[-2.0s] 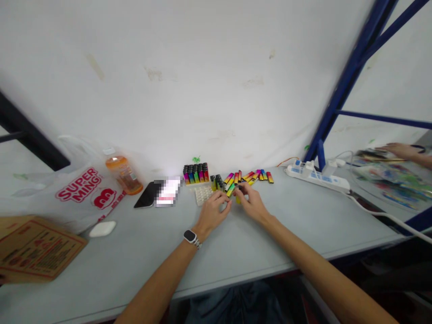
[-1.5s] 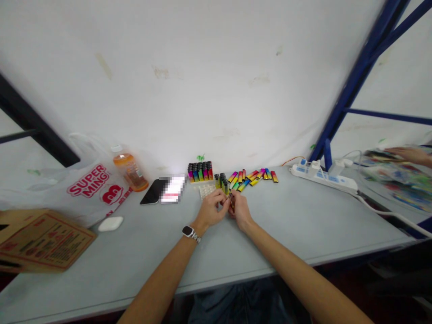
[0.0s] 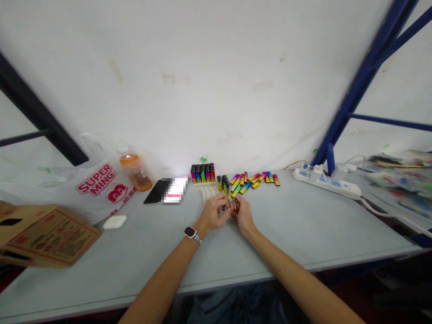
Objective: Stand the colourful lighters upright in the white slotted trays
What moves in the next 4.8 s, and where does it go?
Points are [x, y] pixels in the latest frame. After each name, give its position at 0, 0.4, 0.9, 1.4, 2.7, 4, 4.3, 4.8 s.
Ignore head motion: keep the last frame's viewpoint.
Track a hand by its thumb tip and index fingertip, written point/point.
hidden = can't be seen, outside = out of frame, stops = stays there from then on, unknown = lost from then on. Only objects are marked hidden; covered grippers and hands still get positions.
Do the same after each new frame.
yellow-orange gradient lighter: [233, 204] [233, 204] [234, 204] [234, 204] [218, 186] stops
blue-yellow gradient lighter: [246, 187] [246, 187] [246, 187] [246, 187] [246, 187] [245, 188] [243, 197] [244, 201]
left hand: [232, 210]/[230, 213] [233, 210]/[230, 214] [233, 210]/[230, 214] [233, 210]/[231, 214] [216, 183]/[216, 180] [217, 190]/[215, 192] [228, 199]/[227, 203] [229, 200]/[228, 204]
right hand: [237, 195]/[235, 210] [237, 196]/[236, 210] [236, 199]/[236, 210] [236, 200]/[235, 210] [232, 204]/[234, 196] [251, 193]/[244, 187] [248, 198]/[242, 196] [241, 203]/[244, 196]

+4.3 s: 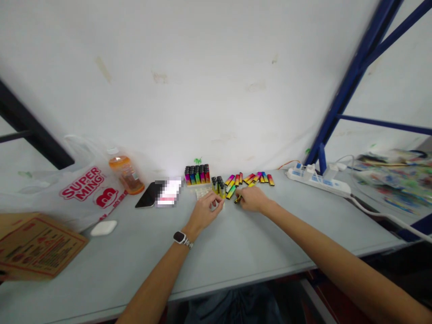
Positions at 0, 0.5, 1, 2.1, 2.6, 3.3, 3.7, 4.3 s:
blue-yellow gradient lighter: [238, 198] [240, 202] [225, 200] [233, 202] stops
right hand: [243, 200]/[238, 198] [237, 205]/[239, 197] [221, 201]/[222, 202] [229, 201]/[230, 210] stops

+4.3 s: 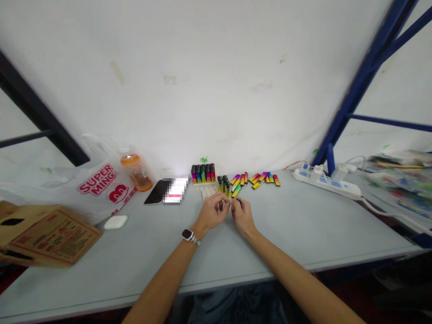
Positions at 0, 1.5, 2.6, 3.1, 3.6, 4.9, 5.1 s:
blue-yellow gradient lighter: [238, 201] [221, 186] [221, 188] [221, 188] hidden hidden hidden
green-yellow gradient lighter: [237, 191] [237, 191] [240, 190] [234, 194] [241, 201] stops
left hand: [229, 204]/[229, 205] [223, 187]/[221, 185] [220, 194]/[218, 199] [222, 193]/[220, 201] [228, 199]/[227, 206] stops
right hand: [233, 199]/[233, 209] [240, 191]/[238, 194] [236, 193]/[241, 193] [231, 199]/[233, 197] [243, 190]/[239, 207] stops

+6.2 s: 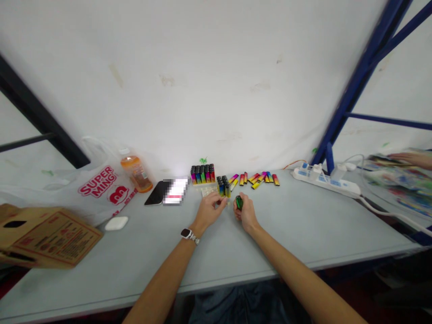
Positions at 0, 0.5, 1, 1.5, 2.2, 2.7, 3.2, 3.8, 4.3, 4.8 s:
green-yellow gradient lighter: [239, 202] [228, 203] [222, 190] stops
yellow-pink gradient lighter: [234, 184] [234, 184] [234, 184] [234, 184] [234, 184] [233, 186] [242, 191] [231, 199] stops
left hand: [227, 199]/[225, 206] [229, 199]/[225, 200] [219, 189]/[219, 185] [223, 188]/[223, 184] [223, 189]/[220, 191] [221, 197]/[218, 200] [219, 192]/[218, 196] [225, 197]/[224, 205] stops
right hand: [240, 193]/[236, 208] [229, 197]/[229, 202] [234, 196]/[235, 196] [234, 197]/[233, 199] [237, 200]/[235, 198] [235, 191]/[231, 187] [237, 192]/[235, 191] [226, 197]/[230, 209] [230, 198]/[228, 207] [230, 197]/[231, 208]

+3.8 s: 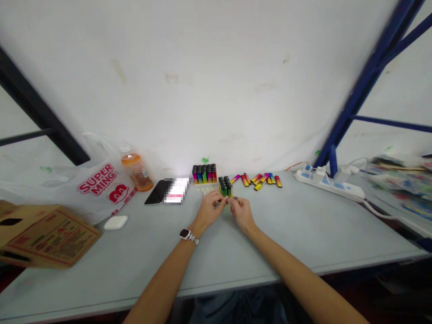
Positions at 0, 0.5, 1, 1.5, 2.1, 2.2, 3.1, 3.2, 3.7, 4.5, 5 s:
yellow-pink gradient lighter: [234, 200] [236, 199] [236, 199] [238, 199] [236, 199] [236, 199] [231, 205] [230, 204] [213, 184] [217, 185] [217, 185]
left hand: [228, 198]/[226, 206] [230, 199]/[228, 207] [230, 200]/[227, 208] [230, 200]/[228, 208] [230, 200]/[229, 207] [230, 200]/[229, 208] [233, 202]/[230, 200] [228, 199]/[226, 197] [216, 179]/[214, 177] [217, 184]/[216, 180] [213, 191]/[214, 192]
right hand: [228, 197]/[233, 210] [233, 198]/[231, 207] [233, 198]/[233, 208] [233, 195]/[235, 209] [233, 198]/[233, 207] [233, 198]/[233, 207] [231, 199]/[229, 197] [232, 198]/[231, 195] [237, 193]/[235, 193] [234, 199]/[233, 197] [236, 179]/[240, 181]

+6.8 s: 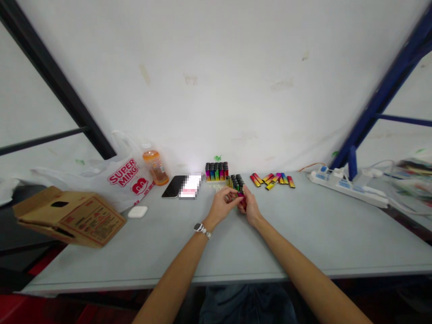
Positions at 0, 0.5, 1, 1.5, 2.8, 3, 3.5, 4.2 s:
magenta-orange gradient lighter: [242, 197] [242, 198] [242, 198] [244, 199] [243, 199] [241, 199] [235, 197] [229, 183]
left hand: [242, 198]/[239, 194] [243, 199]/[241, 197] [244, 199]/[241, 198] [243, 198]/[240, 198] [243, 198]/[240, 197] [242, 196]/[237, 193] [235, 192]/[232, 191] [230, 182]/[229, 179]
right hand: [242, 187]/[240, 202] [244, 189]/[242, 204] [244, 188]/[243, 203] [245, 186]/[241, 203] [244, 187]/[240, 202] [242, 188]/[239, 201] [236, 194]/[235, 194] [237, 196]/[236, 197]

